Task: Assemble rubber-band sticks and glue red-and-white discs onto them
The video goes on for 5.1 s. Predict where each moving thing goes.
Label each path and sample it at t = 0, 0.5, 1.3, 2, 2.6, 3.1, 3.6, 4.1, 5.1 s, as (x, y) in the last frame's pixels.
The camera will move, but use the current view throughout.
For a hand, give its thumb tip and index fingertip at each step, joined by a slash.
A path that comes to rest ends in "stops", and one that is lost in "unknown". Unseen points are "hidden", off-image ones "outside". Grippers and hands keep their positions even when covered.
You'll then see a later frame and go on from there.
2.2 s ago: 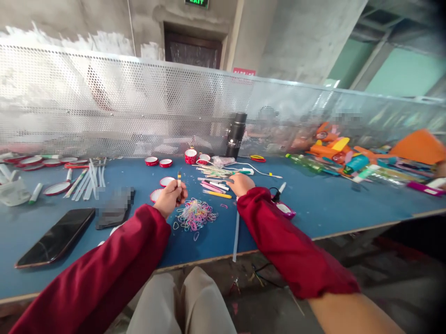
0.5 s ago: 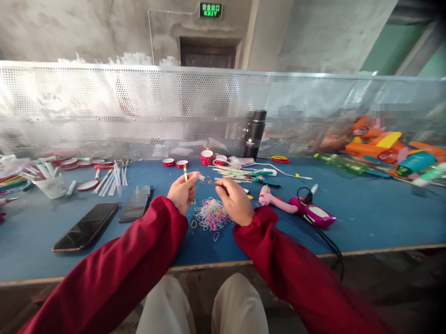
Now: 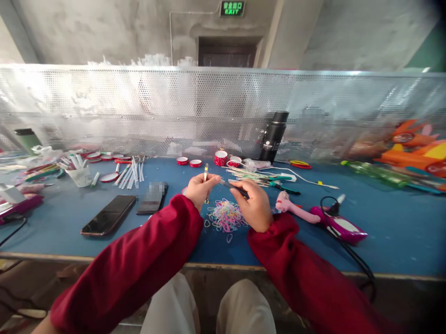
wooden stick with yellow and black bands: (206, 175) (208, 177) (210, 175) (204, 152) (218, 165) (222, 173) (224, 172) stops
gray marker: (236, 188) (238, 192) (249, 205) stops
white marker: (252, 189) (252, 189) (252, 189) (252, 189) (252, 189) (252, 189) (252, 189) (252, 178) (268, 183)
left hand: (222, 175)/(216, 181) (225, 178)/(219, 183) (217, 175)/(218, 179) (207, 148)/(206, 166) (223, 163)/(221, 175) (226, 175)/(231, 174) (256, 200)/(257, 200) (236, 179)/(237, 181) (243, 175)/(236, 181)
right hand: (233, 188)/(229, 185) (233, 190)/(229, 187) (259, 175)/(257, 176) (264, 177)/(261, 178) (264, 181)/(261, 182) (255, 186)/(246, 182) (256, 186)/(255, 190) (257, 174)/(251, 175) (249, 177)/(245, 179)

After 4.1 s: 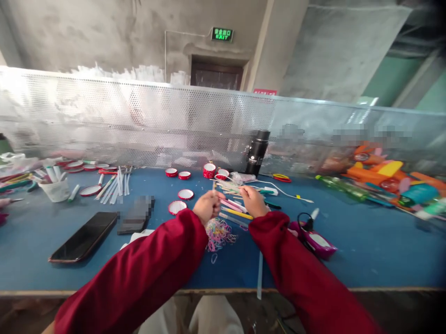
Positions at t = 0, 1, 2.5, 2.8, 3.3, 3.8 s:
wooden stick with yellow and black bands: (213, 188) (213, 189) (220, 196) (219, 194) (223, 196) (224, 196)
white marker: (237, 194) (252, 209) (249, 197) (247, 218) stops
left hand: (222, 196)/(223, 198) (228, 192)/(222, 198) (224, 195)/(227, 194) (228, 200)/(227, 198) (235, 208)/(229, 206) (236, 209)/(229, 205)
right hand: (242, 189)/(237, 189) (233, 196)/(230, 197) (240, 192)/(239, 188) (238, 201)/(235, 195) (233, 202)/(234, 203) (232, 201)/(234, 203)

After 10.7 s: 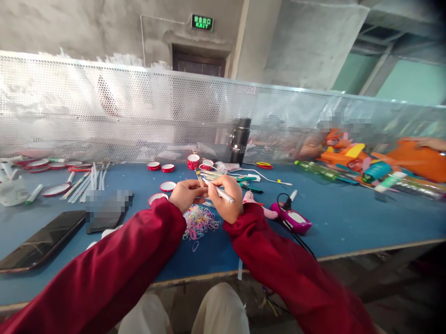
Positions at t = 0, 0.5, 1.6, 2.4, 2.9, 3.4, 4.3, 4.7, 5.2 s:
left hand: (214, 190)/(208, 188) (213, 189)/(209, 188) (214, 190)/(209, 189) (214, 189)/(209, 188) (208, 183)/(205, 187) (210, 189)/(208, 190) (209, 194)/(214, 199) (207, 197)/(206, 204) (207, 199)/(205, 205)
right hand: (210, 185)/(212, 188) (210, 185)/(211, 188) (210, 185)/(211, 188) (210, 185)/(212, 188) (208, 183)/(208, 178) stops

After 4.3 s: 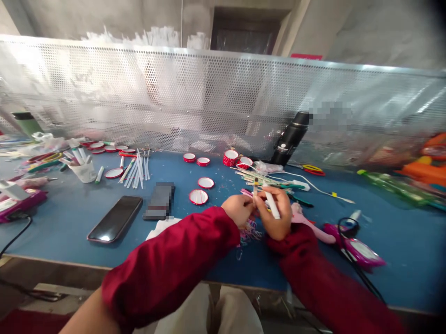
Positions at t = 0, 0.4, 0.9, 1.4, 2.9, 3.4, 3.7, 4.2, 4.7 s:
wooden stick with yellow and black bands: (255, 190) (253, 192) (252, 192) (250, 192) (249, 193) (248, 194) (248, 188) (243, 184) (247, 188)
white marker: (271, 203) (269, 205) (270, 205) (268, 206) (277, 207) (272, 204) (277, 198) (268, 197) (265, 196)
left hand: (257, 205)/(261, 211) (255, 208)/(252, 214) (255, 210)/(251, 216) (254, 206)/(254, 202) (259, 204)/(256, 203) (258, 199)/(257, 204) (255, 195)/(256, 202) (252, 189)/(252, 200) (252, 194)/(255, 202)
right hand: (256, 198)/(263, 189) (255, 200)/(261, 191) (256, 201)/(262, 192) (255, 201)/(259, 193) (267, 201)/(266, 193) (265, 202)/(266, 194) (261, 200)/(265, 189) (249, 204)/(256, 190) (247, 205)/(252, 190)

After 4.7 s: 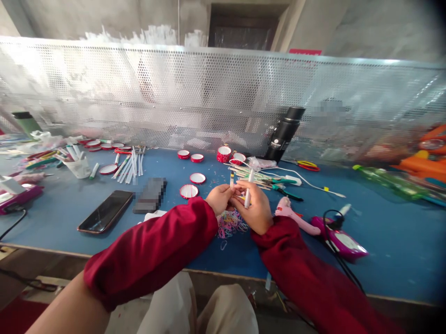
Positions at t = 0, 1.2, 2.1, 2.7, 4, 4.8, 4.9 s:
white marker: (249, 188) (252, 197) stops
right hand: (232, 197)/(237, 183) (247, 196)/(246, 192) stops

